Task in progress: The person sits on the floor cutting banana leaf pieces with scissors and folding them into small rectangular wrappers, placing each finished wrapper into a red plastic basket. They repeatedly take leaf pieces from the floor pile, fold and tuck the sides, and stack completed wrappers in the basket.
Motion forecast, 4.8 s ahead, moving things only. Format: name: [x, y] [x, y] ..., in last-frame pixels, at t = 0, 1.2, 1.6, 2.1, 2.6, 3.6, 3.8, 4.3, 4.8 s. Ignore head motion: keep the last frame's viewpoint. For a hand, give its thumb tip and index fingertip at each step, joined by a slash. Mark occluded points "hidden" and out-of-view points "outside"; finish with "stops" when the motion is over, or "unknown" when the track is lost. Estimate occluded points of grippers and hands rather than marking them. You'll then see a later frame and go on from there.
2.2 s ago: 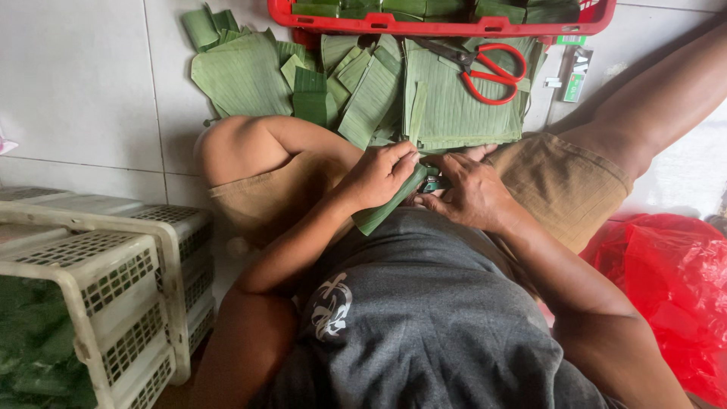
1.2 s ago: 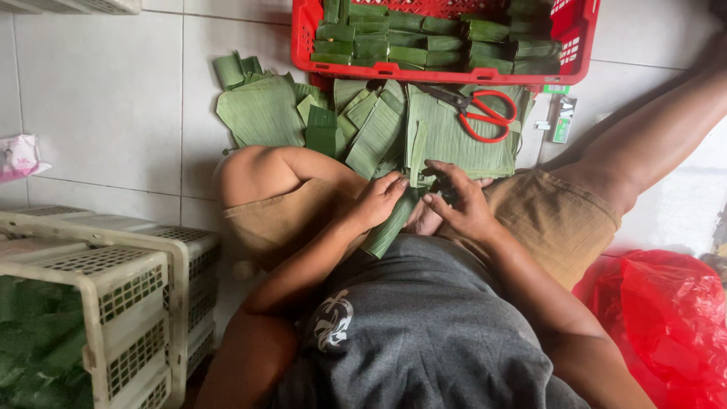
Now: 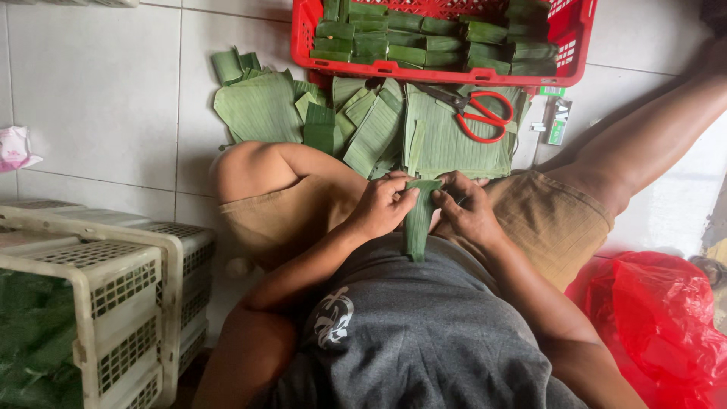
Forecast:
rolled banana leaf packet: [418, 217] [417, 237] [417, 236] [406, 213] [400, 220] [393, 230] [391, 227] [394, 186] hidden
small teal stapler: [452, 195] hidden hidden [453, 197] [442, 222] [422, 219] [420, 215] [479, 184] [472, 181]
left hand: [416, 191]/[417, 189] [418, 228]/[411, 206] [421, 210]/[416, 207] [413, 175]/[418, 183] [412, 188]/[412, 192] [411, 201]/[409, 201] [409, 198]/[406, 200] [384, 157]/[404, 149] outside
right hand: [436, 195]/[437, 189] [423, 223]/[424, 212] [427, 210]/[432, 205] [433, 191]/[439, 188] [431, 193]/[428, 197] [411, 227]/[424, 203] [411, 223]/[421, 203] [487, 167]/[472, 162] [479, 160]/[465, 159]

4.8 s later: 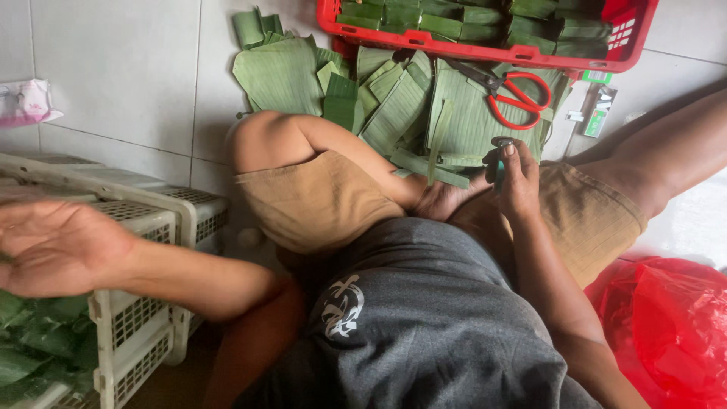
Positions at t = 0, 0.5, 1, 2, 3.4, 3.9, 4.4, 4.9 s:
rectangular banana leaf strip: [394, 112] [407, 102] [388, 104] [413, 77] [446, 84] [461, 52] [468, 78] [487, 112]
small banana leaf roll: hidden hidden hidden [519, 29] [451, 65] [450, 81] hidden hidden
left hand: outside [411, 110]/[391, 78] [392, 70]/[384, 79] [401, 52]/[407, 45] [438, 60]/[448, 46] [445, 66]/[459, 58] [444, 70]/[463, 62] [476, 104]/[477, 88]
right hand: [509, 146]/[494, 143] [500, 148]/[488, 143] [477, 143]/[480, 143] [527, 33]/[519, 30] [477, 119]/[466, 103] [455, 101]/[470, 80] [479, 98]/[490, 80] [490, 119]/[495, 92]

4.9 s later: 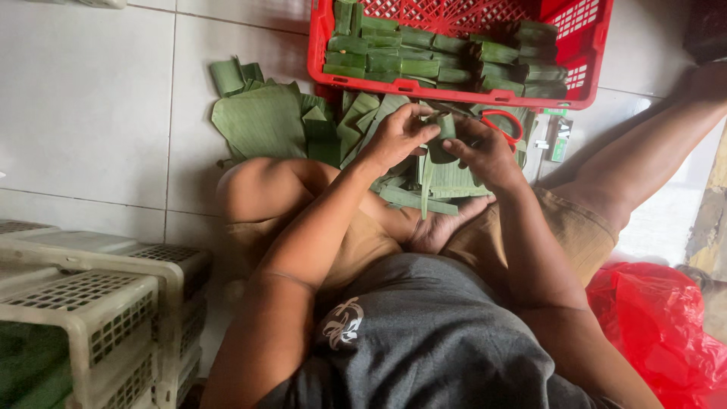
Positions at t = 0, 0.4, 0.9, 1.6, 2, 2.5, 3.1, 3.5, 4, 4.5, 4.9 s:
rectangular banana leaf strip: [442, 137] [455, 133] [446, 158] [469, 149] [487, 145] hidden hidden hidden hidden hidden hidden
square banana leaf sheet: [463, 173] [463, 173] [463, 173] [478, 157] hidden [706, 242] [582, 203] [590, 226] [551, 240] [525, 249] [510, 260]
left hand: [432, 131]/[430, 118] [406, 143]/[409, 143] [418, 136]/[410, 138] [420, 139]/[411, 145] [435, 141]/[441, 135] [422, 173]/[412, 148] [416, 184]/[414, 168] [410, 176]/[413, 151] [412, 191]/[409, 165] [419, 209]/[419, 171] [430, 213]/[421, 177]
right hand: [445, 144]/[446, 121] [456, 143]/[462, 121] [446, 172]/[448, 150] [475, 153]/[479, 143] [496, 145]/[492, 138] [439, 177]/[442, 161] [437, 194]/[434, 167] [411, 197]/[422, 168] [433, 191]/[433, 172] [434, 195]/[437, 185] [431, 189]/[430, 184]

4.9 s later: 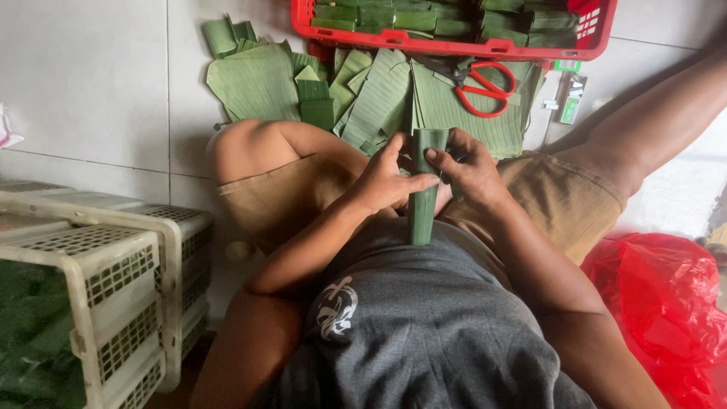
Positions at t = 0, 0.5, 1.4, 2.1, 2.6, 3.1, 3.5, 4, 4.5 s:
small teal stapler: hidden hidden hidden hidden [429, 195] [441, 175] [469, 172] [466, 186] [457, 201]
square banana leaf sheet: [425, 186] [420, 199] [423, 205] [399, 200] [390, 210] [389, 209] [416, 157] [428, 198] [421, 216]
left hand: [430, 179]/[423, 143] [415, 156]/[421, 151] [428, 170]/[421, 160] [412, 157]/[416, 165] [417, 179]/[411, 177] [409, 173]/[406, 177] [368, 144]/[409, 131] [432, 197]/[430, 153] [415, 186]/[427, 181]
right hand: [432, 154]/[433, 150] [435, 155]/[437, 155] [438, 169]/[438, 162] [427, 186]/[425, 169] [419, 210]/[425, 174] [435, 185]/[435, 158] [451, 178]/[453, 147] [449, 188]/[451, 175] [443, 186]/[443, 182]

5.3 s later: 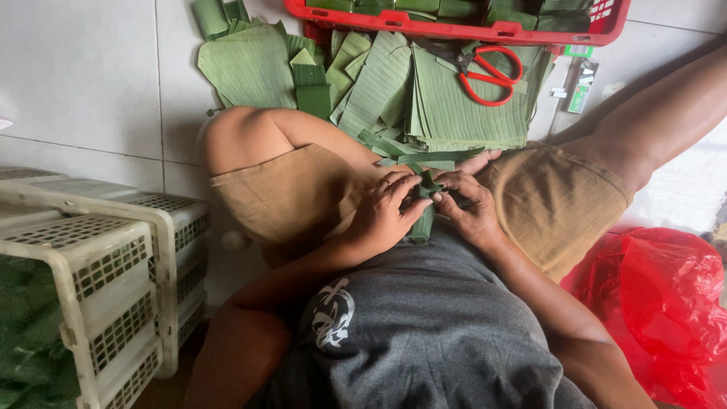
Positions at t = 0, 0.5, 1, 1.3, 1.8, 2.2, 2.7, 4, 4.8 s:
small teal stapler: hidden hidden [437, 207] [434, 188] [425, 190] [429, 192] [452, 167] [454, 154] [446, 124]
square banana leaf sheet: [423, 210] [419, 215] [406, 198] [399, 202] [400, 204] [396, 203] hidden hidden hidden
broad rounded banana leaf piece: [247, 68] [247, 68] [247, 68] [247, 68] [247, 68] [247, 68] [247, 68] [271, 48] [414, 74]
left hand: [428, 202]/[419, 176] [430, 188]/[418, 182] [406, 159]/[415, 169] [409, 165]/[410, 168] [414, 174]/[414, 171] [414, 166]/[414, 168] outside [266, 39]/[267, 43] [402, 54]/[394, 59]
right hand: [436, 197]/[436, 187] [431, 190]/[430, 185] [434, 187]/[425, 176] [422, 202]/[433, 159] [416, 206]/[427, 171] [423, 201]/[430, 179] [441, 172]/[447, 153] [441, 142]/[441, 144] [439, 85]/[430, 67]

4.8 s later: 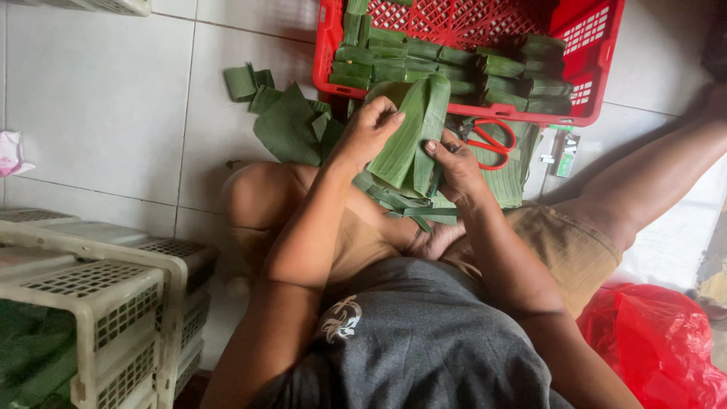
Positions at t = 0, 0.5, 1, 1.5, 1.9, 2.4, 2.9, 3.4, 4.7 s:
broad rounded banana leaf piece: [410, 133] [454, 132] [428, 130] [404, 118] [423, 121] [436, 126] [442, 107] [453, 121] [466, 159]
small banana leaf roll: hidden hidden hidden [523, 85] [514, 80] [442, 130] [447, 123] hidden hidden
left hand: [400, 117]/[393, 121] [424, 119]/[432, 118] [422, 130]/[428, 122] [400, 112]/[409, 102] [417, 119]/[421, 124] [432, 109]/[441, 113] [441, 115]/[449, 107] [444, 127]/[454, 122] [455, 150]/[446, 144]
right hand: [432, 144]/[424, 128] [463, 143]/[458, 121] [463, 143]/[467, 128] [528, 89]/[521, 79] [511, 93]/[519, 67] [448, 141]/[445, 115] [456, 155]/[463, 145] [459, 140]/[471, 128] [470, 169]/[477, 146]

